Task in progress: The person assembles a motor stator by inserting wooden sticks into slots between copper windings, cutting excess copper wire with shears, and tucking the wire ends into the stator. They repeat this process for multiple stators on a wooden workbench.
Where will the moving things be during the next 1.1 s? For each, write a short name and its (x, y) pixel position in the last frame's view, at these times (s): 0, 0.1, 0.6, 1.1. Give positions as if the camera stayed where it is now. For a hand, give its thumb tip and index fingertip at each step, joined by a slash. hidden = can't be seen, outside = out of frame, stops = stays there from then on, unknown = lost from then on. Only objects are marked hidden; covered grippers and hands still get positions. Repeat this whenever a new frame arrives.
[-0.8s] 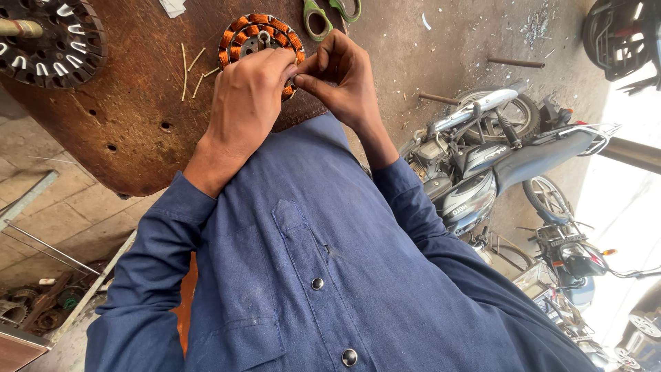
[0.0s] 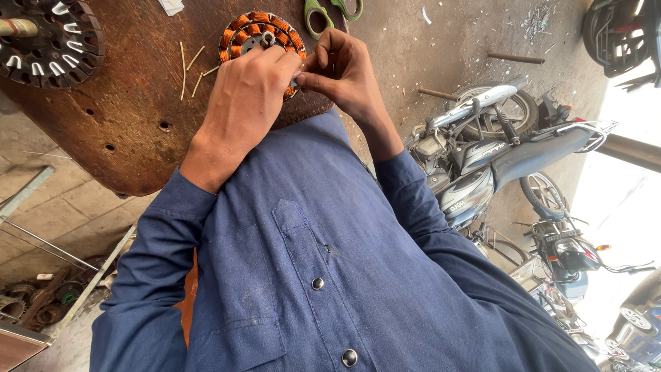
left hand: (291, 69)/(288, 66) (290, 68)/(286, 67) (296, 69)/(294, 52) (305, 60)/(301, 53)

